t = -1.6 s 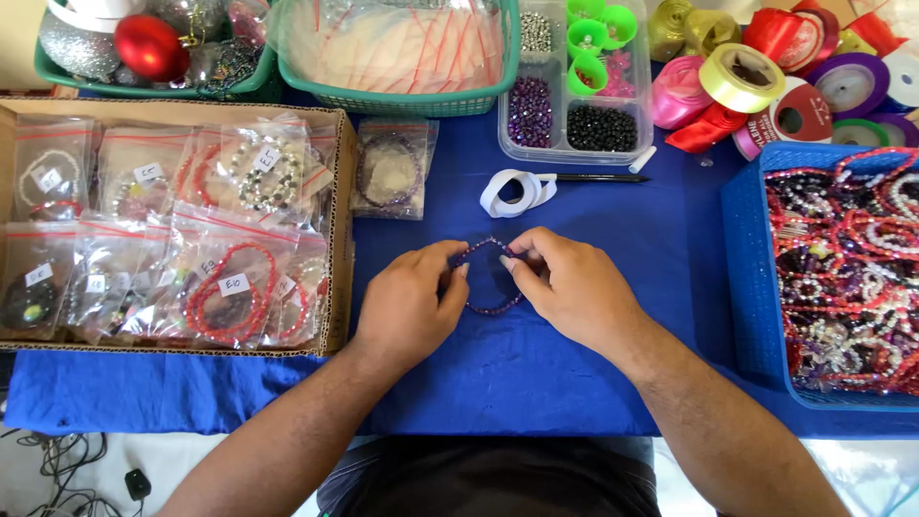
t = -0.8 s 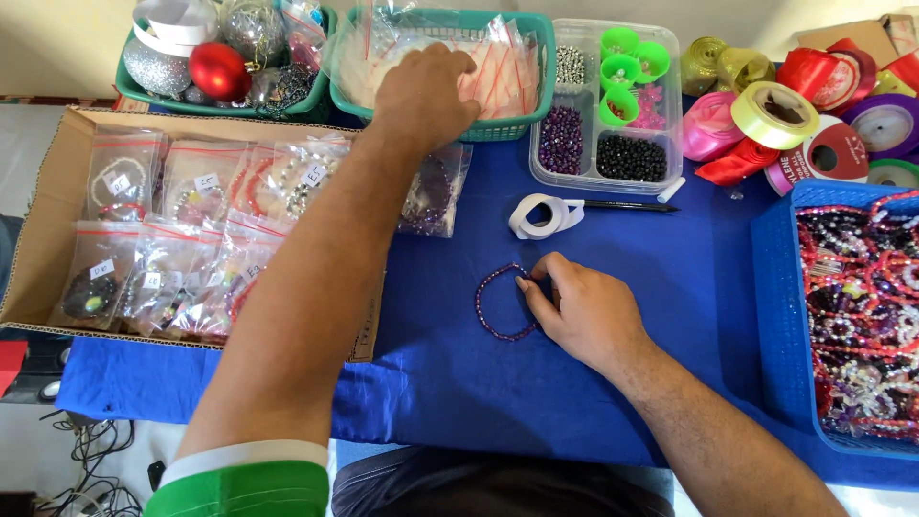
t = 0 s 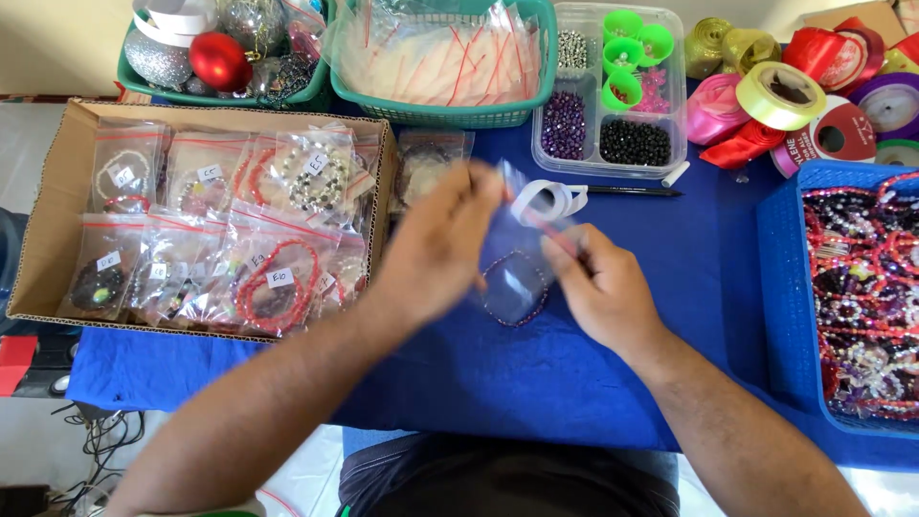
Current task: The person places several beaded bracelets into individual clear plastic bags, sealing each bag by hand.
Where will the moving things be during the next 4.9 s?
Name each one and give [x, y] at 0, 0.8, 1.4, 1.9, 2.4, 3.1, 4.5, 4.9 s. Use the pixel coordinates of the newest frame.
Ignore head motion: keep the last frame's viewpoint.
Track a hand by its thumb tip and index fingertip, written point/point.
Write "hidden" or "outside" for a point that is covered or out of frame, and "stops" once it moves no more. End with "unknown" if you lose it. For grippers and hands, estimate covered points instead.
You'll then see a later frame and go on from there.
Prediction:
purple beaded bracelet: [514, 289] [514, 289] [538, 289] [567, 245] [556, 278] [553, 298] [537, 279] [539, 287]
clear zip bag: [520, 244] [513, 306] [499, 296] [508, 304] [509, 305] [509, 332] [522, 323] [522, 331]
left hand: [493, 184]/[505, 202] [516, 277]/[504, 269] [501, 262]/[491, 244] [518, 283]/[504, 255] [530, 302]/[516, 254] [529, 308]/[526, 285] [518, 288]/[517, 271] [526, 302]/[523, 254]
right hand: [548, 256]/[557, 260] [543, 268]/[552, 281] [523, 325]/[530, 263] [566, 262]/[577, 248] [567, 287]/[563, 281] [573, 266]/[559, 271] [574, 274]/[566, 258] [571, 295]/[558, 258]

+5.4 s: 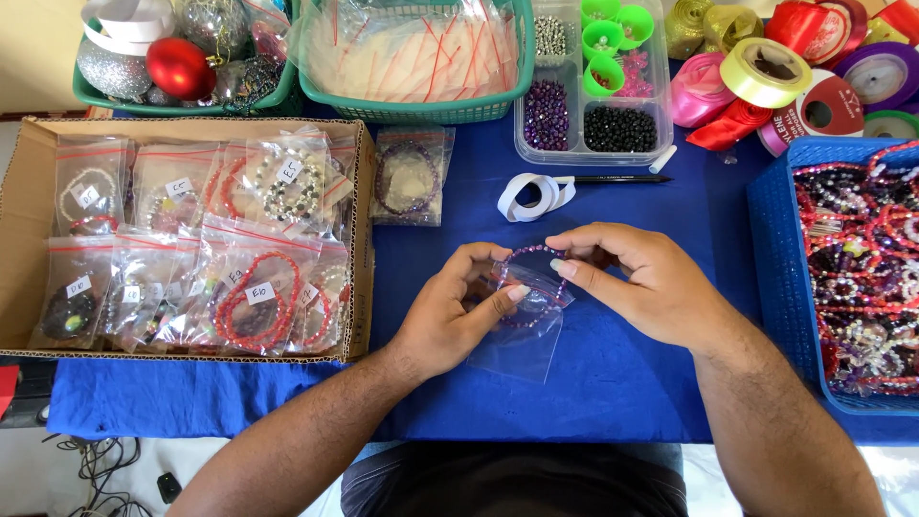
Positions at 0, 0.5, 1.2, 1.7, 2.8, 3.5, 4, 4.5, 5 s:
purple beaded bracelet: [533, 284] [537, 298] [545, 305] [556, 311] [539, 315] [512, 322] [525, 271] [529, 272] [508, 304]
clear zip bag: [520, 327] [529, 336] [527, 330] [534, 361] [530, 332] [516, 314] [528, 264] [536, 253] [510, 291]
left hand: [517, 296]/[506, 256] [525, 310]/[515, 266] [523, 306]/[517, 266] [531, 316]/[539, 289] [523, 305]/[515, 257] [504, 287]/[493, 251] [513, 296]/[491, 237] [521, 311]/[510, 258] [486, 264]/[493, 262]
right hand: [567, 272]/[553, 245] [568, 277]/[553, 261] [579, 288]/[570, 286] [579, 270]/[568, 263] [555, 291]/[559, 277] [555, 289]/[544, 243] [564, 256]/[556, 256] [557, 259]/[549, 234] [550, 267]/[545, 274]

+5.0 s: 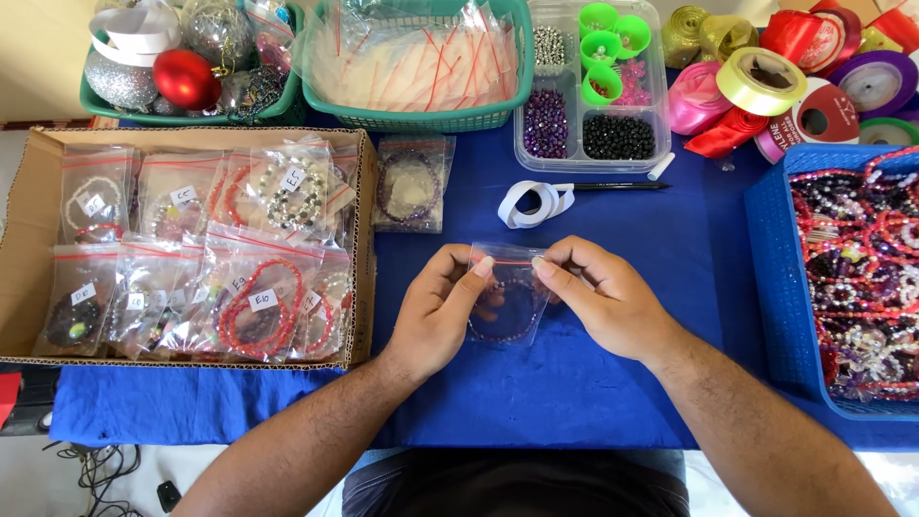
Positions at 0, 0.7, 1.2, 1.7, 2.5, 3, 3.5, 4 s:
purple beaded bracelet: [504, 307] [511, 325] [516, 327] [528, 328] [528, 327] [524, 325] [528, 282] [438, 198]
clear zip bag: [505, 294] [511, 313] [518, 316] [528, 317] [528, 313] [525, 311] [527, 267] [439, 188]
left hand: [482, 268]/[489, 266] [493, 283]/[498, 281] [498, 283]/[502, 284] [498, 282]/[503, 286] [497, 276]/[503, 282] [488, 271]/[497, 279] [474, 256]/[481, 237] [530, 349]/[526, 329]
right hand: [545, 271]/[540, 278] [540, 281]/[539, 282] [537, 284]/[537, 288] [530, 287]/[529, 287] [537, 283]/[541, 291] [556, 266]/[553, 277] [548, 282]/[561, 230] [463, 183]/[459, 166]

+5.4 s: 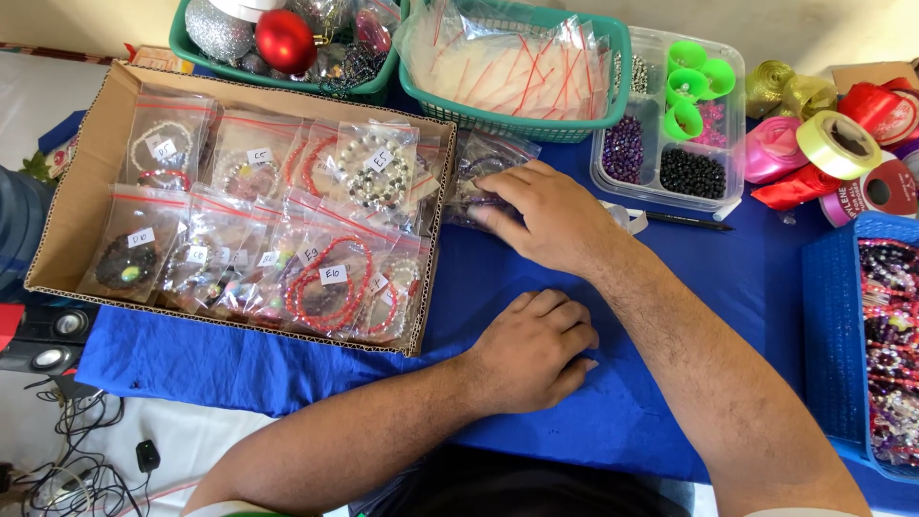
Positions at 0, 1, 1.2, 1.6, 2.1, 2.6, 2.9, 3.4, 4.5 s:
red beaded bracelet: hidden hidden hidden hidden outside outside outside [626, 327] [586, 317]
left hand: [584, 375]/[588, 348] [584, 373]/[586, 346] [583, 368]/[585, 344] [587, 364]/[590, 344] [587, 343]/[590, 333] [589, 341]/[589, 331] [593, 342]/[594, 327] [596, 334]/[604, 296] [578, 337]/[594, 319]
right hand: [481, 210]/[480, 187] [480, 230]/[482, 198] [492, 238]/[498, 193] [683, 300]/[694, 265] outside outside outside [701, 314]/[693, 292] [600, 302]/[581, 317]

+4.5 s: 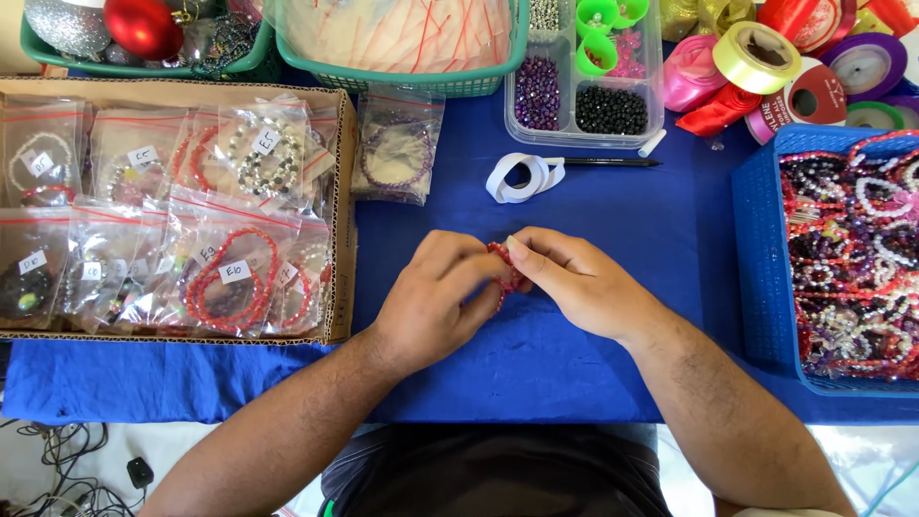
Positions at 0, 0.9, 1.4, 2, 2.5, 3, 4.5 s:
red beaded bracelet: [503, 269] [491, 281] [493, 283] [484, 280] [493, 280] stops
left hand: [496, 291]/[503, 269] [471, 276]/[473, 247] [462, 263]/[467, 239] [468, 266]/[458, 249] [485, 256]/[478, 246] [482, 251]/[470, 236] outside
right hand: [517, 251]/[505, 269] [523, 264]/[524, 244] [517, 298]/[509, 263] [512, 295]/[509, 277] [504, 327]/[506, 299] [510, 326]/[510, 304] [510, 316]/[523, 299]

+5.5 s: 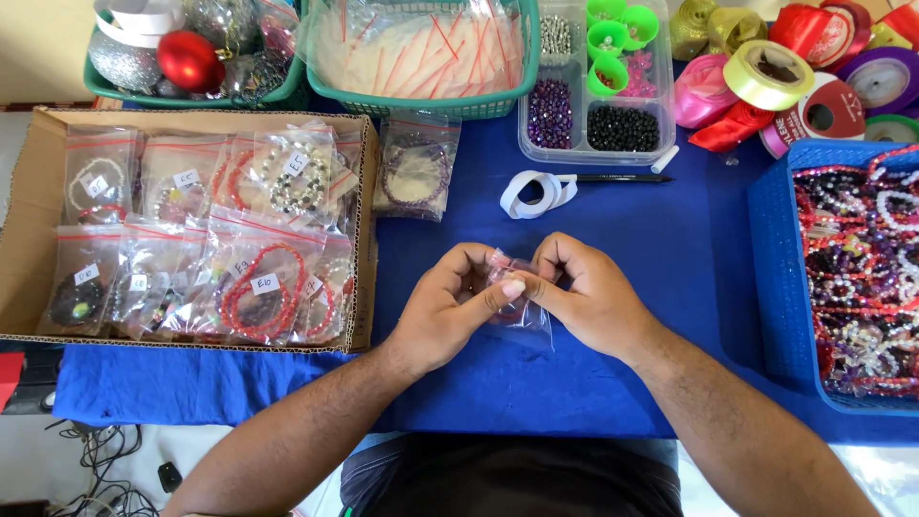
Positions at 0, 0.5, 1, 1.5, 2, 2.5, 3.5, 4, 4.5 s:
red beaded bracelet: [505, 294] [505, 294] [505, 294] [505, 294] [505, 294] [505, 294] [505, 294] [502, 291] [541, 248]
clear zip bag: [517, 299] [496, 302] [504, 303] [501, 293] [497, 303] [493, 307] [471, 270] [469, 264] [483, 276]
left hand: [509, 286]/[506, 267] [477, 256]/[496, 259] [494, 279]/[499, 266] [476, 261]/[501, 270] [492, 273]/[495, 264] [497, 279]/[497, 247] [480, 256]/[468, 229] [472, 250]/[462, 223] [495, 268]/[478, 232]
right hand: [518, 282]/[542, 284] [525, 277]/[529, 280] [520, 286]/[542, 288] [524, 290]/[527, 275] [526, 297]/[531, 287] [531, 328]/[517, 298] [535, 272]/[538, 235] [510, 316]/[516, 285] [557, 269]/[568, 254]

